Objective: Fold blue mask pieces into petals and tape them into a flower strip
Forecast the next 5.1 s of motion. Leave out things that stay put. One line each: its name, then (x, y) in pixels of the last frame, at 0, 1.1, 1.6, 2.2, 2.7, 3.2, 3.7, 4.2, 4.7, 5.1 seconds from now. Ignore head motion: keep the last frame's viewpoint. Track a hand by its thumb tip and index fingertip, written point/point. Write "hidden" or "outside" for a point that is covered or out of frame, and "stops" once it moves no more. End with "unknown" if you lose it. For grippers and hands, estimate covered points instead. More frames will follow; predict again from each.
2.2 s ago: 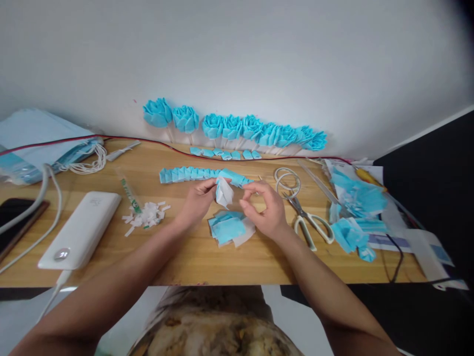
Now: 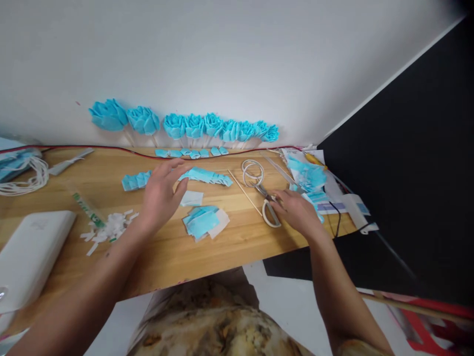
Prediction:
thin white tape roll: (253, 175) (232, 163) (202, 183) (205, 163) (208, 166) (204, 175) (196, 170) (198, 171) (198, 176) (193, 177)
white-handled scissors: (269, 202) (269, 202) (269, 202) (269, 202) (269, 202) (269, 202) (269, 202) (266, 200) (272, 196) (235, 204)
left hand: (188, 177)/(195, 166) (233, 149)/(226, 157) (192, 161)/(190, 176) (187, 170)/(186, 173) (201, 184)/(202, 188) (204, 189)/(204, 194) (184, 166)/(181, 173) (187, 172)/(183, 175) (180, 167)/(177, 173) (180, 167)/(175, 173)
right hand: (272, 202)/(270, 194) (268, 198)/(264, 192) (239, 194)/(233, 185) (209, 180)/(202, 180) (213, 186)/(202, 184) (213, 187)/(210, 178) (232, 195)/(226, 204) (268, 206)/(269, 200) (272, 203)/(278, 192) (250, 209)/(220, 201)

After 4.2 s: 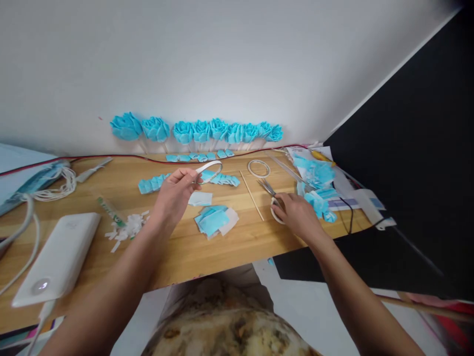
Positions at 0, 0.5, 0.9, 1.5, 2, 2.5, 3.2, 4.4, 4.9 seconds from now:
thin white tape roll: (209, 172) (210, 177) (205, 178) (205, 180) (214, 170) (200, 160) (219, 166) (203, 166) (195, 162)
white-handled scissors: (275, 199) (280, 195) (242, 201) (219, 183) (232, 158) (216, 183) (217, 182) (215, 186) (219, 194)
left hand: (198, 173)/(195, 177) (192, 170)/(190, 175) (192, 170)/(187, 175) (191, 170)/(186, 175) (196, 169)/(193, 175) (185, 163)/(182, 169) (201, 171)/(198, 177) (209, 177)/(207, 178) (196, 168)/(198, 172)
right hand: (276, 205)/(278, 199) (281, 202)/(286, 191) (258, 205)/(230, 200) (213, 190)/(218, 172) (222, 166)/(226, 151) (224, 190)/(209, 193) (219, 185)/(207, 191) (222, 191)/(203, 200) (231, 205)/(207, 207)

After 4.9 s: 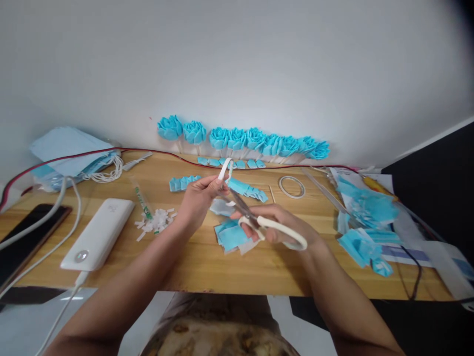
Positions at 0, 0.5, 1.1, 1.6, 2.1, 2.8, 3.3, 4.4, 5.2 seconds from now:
thin white tape roll: (226, 172) (226, 171) (241, 177) (240, 176) (242, 177) (234, 176) stops
white-handled scissors: (253, 220) (256, 208) (256, 205) (258, 205) (257, 207) (238, 235) (259, 211) (253, 220) (259, 212)
left hand: (227, 178)/(227, 182) (224, 176)/(228, 183) (235, 186)/(239, 193) (234, 189)/(236, 189) (232, 185)/(236, 193) (229, 180)/(227, 191) (218, 170)/(224, 187) (227, 183)/(226, 192) (228, 183)/(229, 193)
right hand: (262, 232)/(231, 222) (266, 215)/(238, 210) (267, 210)/(238, 209) (265, 202)/(237, 207) (264, 205)/(236, 209) (249, 253)/(223, 240) (274, 219)/(243, 222) (273, 229)/(237, 231) (274, 220)/(247, 225)

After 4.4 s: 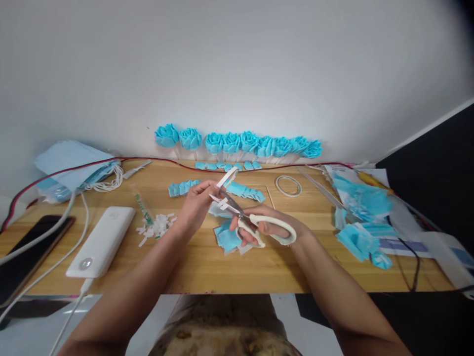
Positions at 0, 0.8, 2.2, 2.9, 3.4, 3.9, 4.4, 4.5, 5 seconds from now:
thin white tape roll: (228, 179) (226, 178) (235, 178) (227, 179) (224, 179) (226, 180) (238, 185) stops
white-handled scissors: (247, 220) (253, 212) (253, 208) (227, 232) (238, 221) (251, 208) stops
left hand: (223, 185)/(222, 195) (223, 186)/(225, 195) (223, 190)/(229, 194) (226, 186)/(224, 193) (216, 177)/(216, 195) (215, 178)/(220, 193) (229, 195)/(229, 206) (230, 196)/(229, 206) (235, 199)/(230, 208)
right hand: (266, 227)/(234, 231) (267, 218)/(243, 225) (260, 208)/(241, 219) (230, 257)/(222, 240) unknown

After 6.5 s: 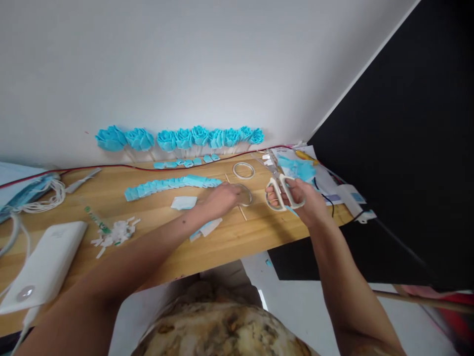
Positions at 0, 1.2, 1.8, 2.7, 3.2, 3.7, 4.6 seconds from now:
thin white tape roll: (242, 197) (233, 216) (229, 208) (222, 197) stops
white-handled scissors: (279, 180) (253, 190) stops
wooden stick: (236, 198) (236, 198) (253, 187) (90, 223) (97, 211) (99, 223) (99, 223)
left hand: (250, 201)/(244, 208) (234, 224)/(226, 229) (243, 218)/(244, 207) (79, 248)/(85, 236) (107, 231)/(109, 217) (168, 211)/(176, 205) (160, 187)/(161, 174)
right hand: (291, 177)/(271, 183) (237, 198)/(236, 193) (254, 190)/(247, 176) (188, 217)/(184, 212) (234, 197)/(229, 188) (227, 216)/(220, 202) (197, 188)/(191, 169)

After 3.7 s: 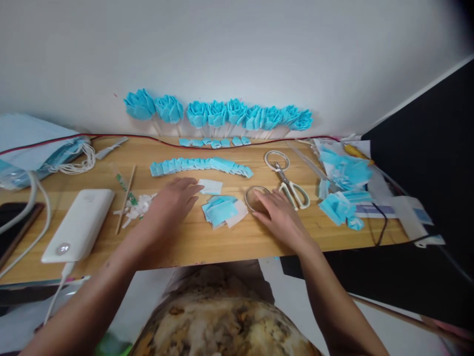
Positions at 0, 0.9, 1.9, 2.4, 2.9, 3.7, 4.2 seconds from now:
blue and white mask square: (210, 187) (210, 187) (209, 189) (211, 164) (216, 175) (214, 165) (214, 166)
long strip of blue petals: (202, 164) (201, 162) (194, 156) stops
left hand: (194, 194)/(202, 188) (186, 167)/(187, 152) (203, 194)/(207, 188) (201, 164)/(199, 168) (210, 175)/(212, 162) (210, 173)/(209, 156) (206, 170)/(205, 153)
right hand: (255, 210)/(249, 193) (224, 173)/(219, 151) (225, 183)/(215, 187) (235, 156)/(221, 152) (221, 172)/(221, 174) (219, 177)/(226, 183) (219, 178)/(225, 184)

